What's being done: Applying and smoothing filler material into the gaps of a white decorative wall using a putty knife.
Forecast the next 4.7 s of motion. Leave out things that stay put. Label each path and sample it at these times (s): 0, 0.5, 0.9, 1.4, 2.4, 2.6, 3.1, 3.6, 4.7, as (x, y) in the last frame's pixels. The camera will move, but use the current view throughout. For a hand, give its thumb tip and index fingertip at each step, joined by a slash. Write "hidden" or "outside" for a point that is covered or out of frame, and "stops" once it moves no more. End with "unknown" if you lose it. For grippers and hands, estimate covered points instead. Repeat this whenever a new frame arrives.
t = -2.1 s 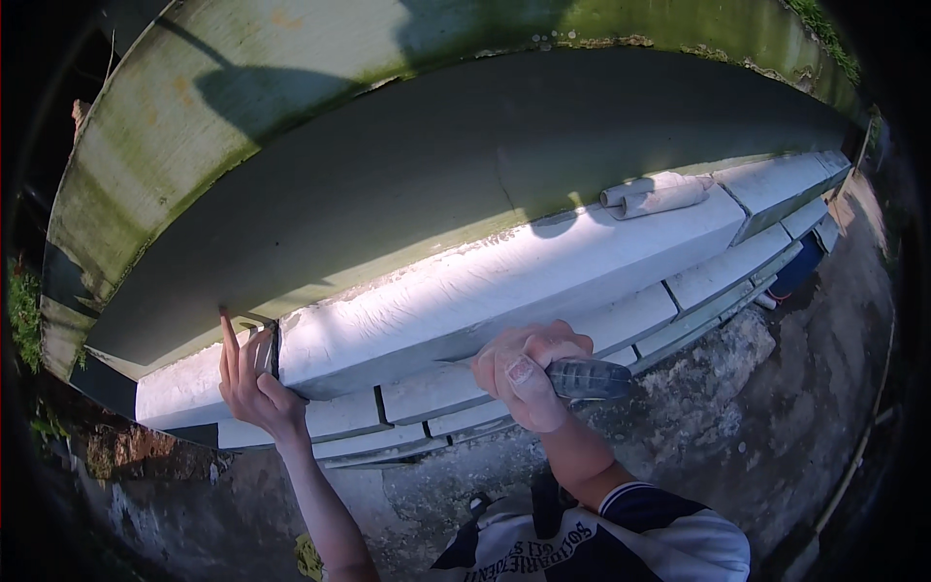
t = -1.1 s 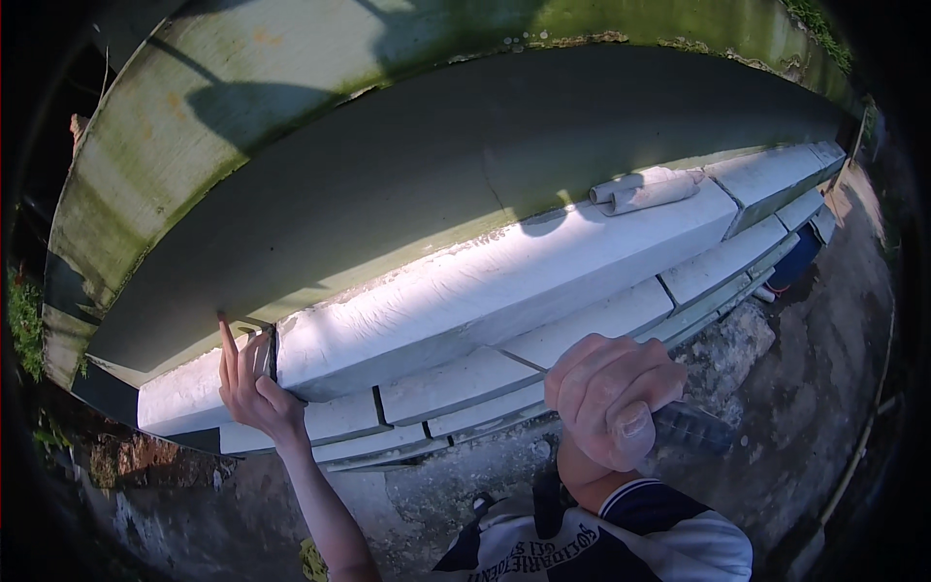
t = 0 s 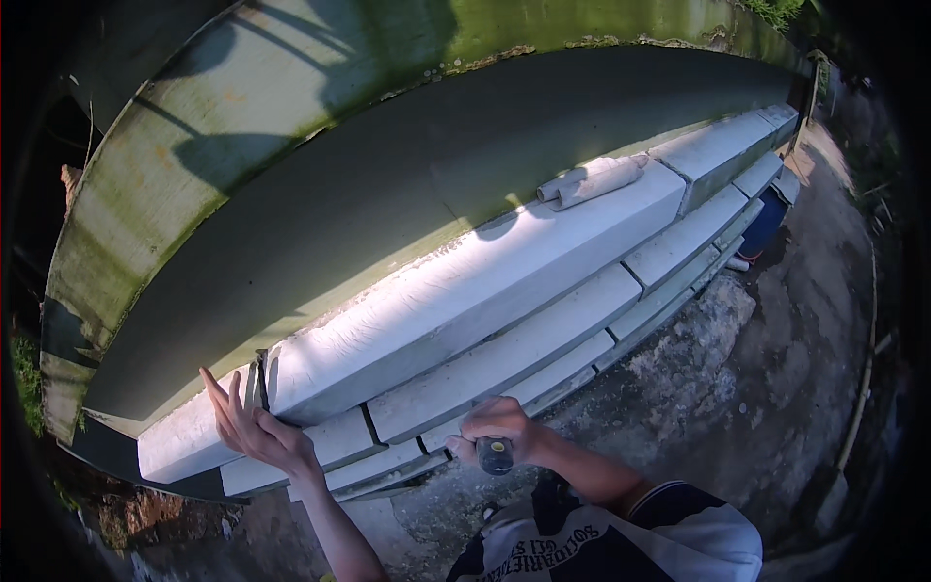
putty knife with dark grey and yellow handle: (495, 453) (584, 458) (618, 469) (616, 468) (594, 374) (591, 400) (553, 446) (274, 533) (293, 442)
left hand: (262, 405)/(247, 369) (446, 354)/(425, 319) (454, 368)/(429, 335) (498, 378)/(465, 327) (447, 479)/(410, 475) (392, 467)/(367, 454) (351, 425)/(345, 408) (362, 425)/(348, 408) (369, 423)/(353, 406)
right hand: (448, 444)/(474, 445) (560, 447)/(571, 447) (598, 454)/(611, 458) (594, 470)/(603, 460) (585, 377)/(577, 359) (576, 418)/(579, 405) (541, 461)/(545, 433) (216, 481)/(237, 488) (257, 426)/(286, 435)

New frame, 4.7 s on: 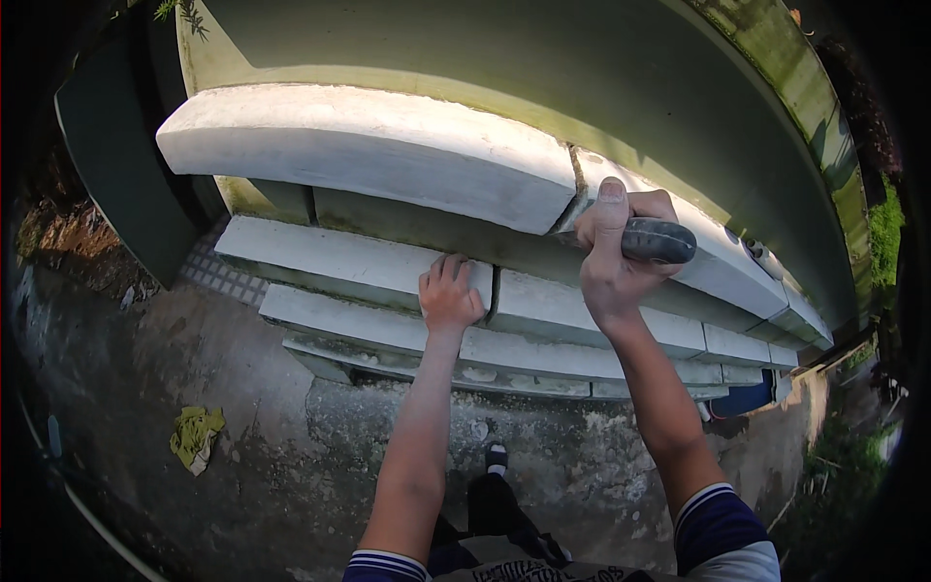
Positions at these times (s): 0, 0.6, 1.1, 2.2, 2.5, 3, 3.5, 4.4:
putty knife with dark grey and yellow handle: (637, 237) (658, 238) (698, 253) (714, 269) (723, 304) (712, 313) (711, 316) (668, 250)
right hand: (593, 192)/(602, 225) (639, 174)/(651, 201) (678, 187)/(680, 219) (686, 199)/(682, 227) (692, 238)/(695, 268) (672, 230)/(664, 262) (684, 258)/(674, 283) (644, 205)/(651, 225)

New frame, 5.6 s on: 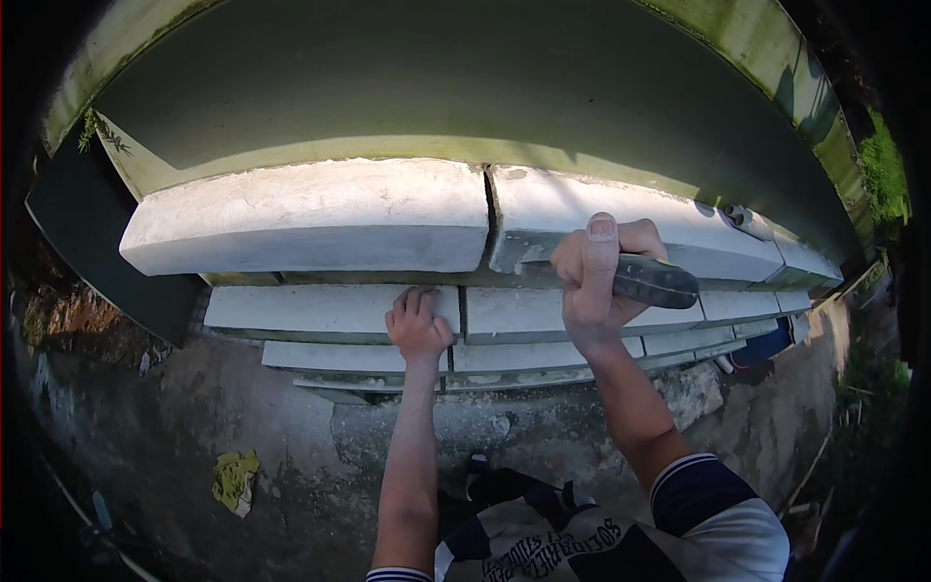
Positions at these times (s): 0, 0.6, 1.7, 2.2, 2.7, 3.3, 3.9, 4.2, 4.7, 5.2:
putty knife with dark grey and yellow handle: (630, 278) (644, 312) (622, 299) (617, 273) (612, 289) (625, 320) (596, 307) (634, 348) (633, 371) (586, 330)
left hand: (436, 318)/(433, 294) (325, 296)/(300, 276) (324, 288)/(284, 273) (325, 288)/(283, 272) (322, 289)/(282, 274) stops
right hand: (586, 226)/(579, 250) (606, 253)/(604, 279) (578, 246)/(585, 267) (591, 236)/(588, 267) (578, 240)/(575, 266) (584, 258)/(585, 287) (555, 272)/(565, 288) (593, 282)/(588, 309) (580, 279)/(574, 314) (552, 275)/(550, 308)

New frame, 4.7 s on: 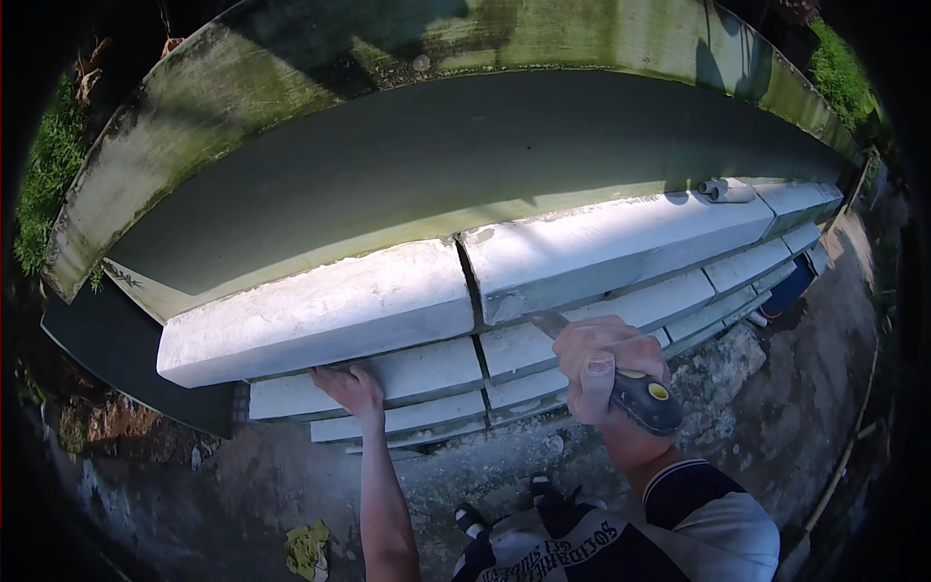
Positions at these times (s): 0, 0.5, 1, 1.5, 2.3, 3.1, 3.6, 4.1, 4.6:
putty knife with dark grey and yellow handle: (626, 388) (575, 362) (613, 364) (583, 359) (643, 361) (584, 315) (607, 343) (595, 326) (624, 328)
right hand: (556, 321)/(562, 349) (531, 323)/(541, 348) (548, 323)/(558, 329) (531, 332)/(550, 321) (551, 308)/(561, 318) (531, 291)/(548, 312) (541, 307)/(560, 298) (538, 299)/(563, 298) (567, 291)/(586, 301)

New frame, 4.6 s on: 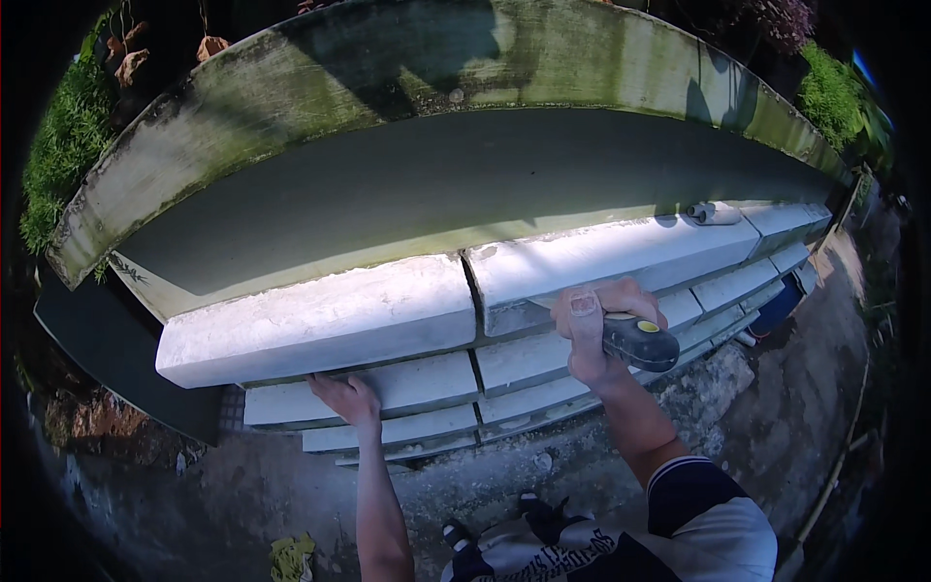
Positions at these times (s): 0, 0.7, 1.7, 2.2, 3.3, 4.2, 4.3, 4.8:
putty knife with dark grey and yellow handle: (618, 335) (593, 304) (615, 300) (616, 305) (676, 363) (595, 323) (631, 358) (630, 346)
right hand: (568, 302)/(585, 312) (561, 293)/(575, 306) (602, 280)/(600, 307) (601, 299)/(609, 313) (621, 326)/(621, 338) (580, 304)/(587, 328) (583, 319)/(593, 343) (564, 304)/(574, 313)

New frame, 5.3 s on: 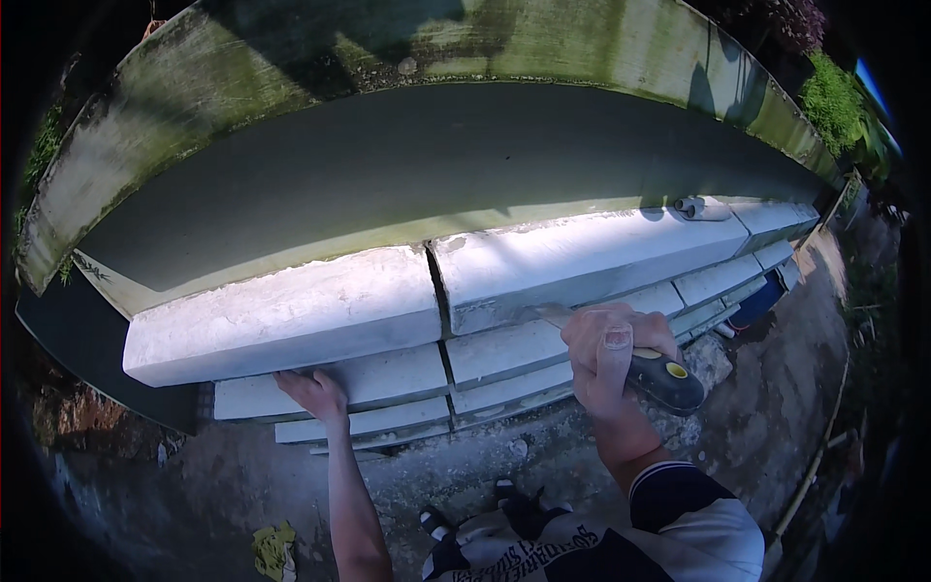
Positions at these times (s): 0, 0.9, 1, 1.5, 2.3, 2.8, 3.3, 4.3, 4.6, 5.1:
putty knife with dark grey and yellow handle: (644, 368) (624, 378) (613, 362) (563, 333) (568, 339) (609, 369) (567, 413) (637, 429) (598, 437) (480, 400)
right hand: (585, 338)/(601, 344) (594, 357)/(605, 364) (584, 337)/(598, 344) (556, 321)/(557, 342) (542, 324)/(554, 326) (571, 332)/(582, 336) (534, 390)/(549, 400) (611, 422)/(623, 428) (561, 443)/(573, 445) (397, 450)/(421, 446)

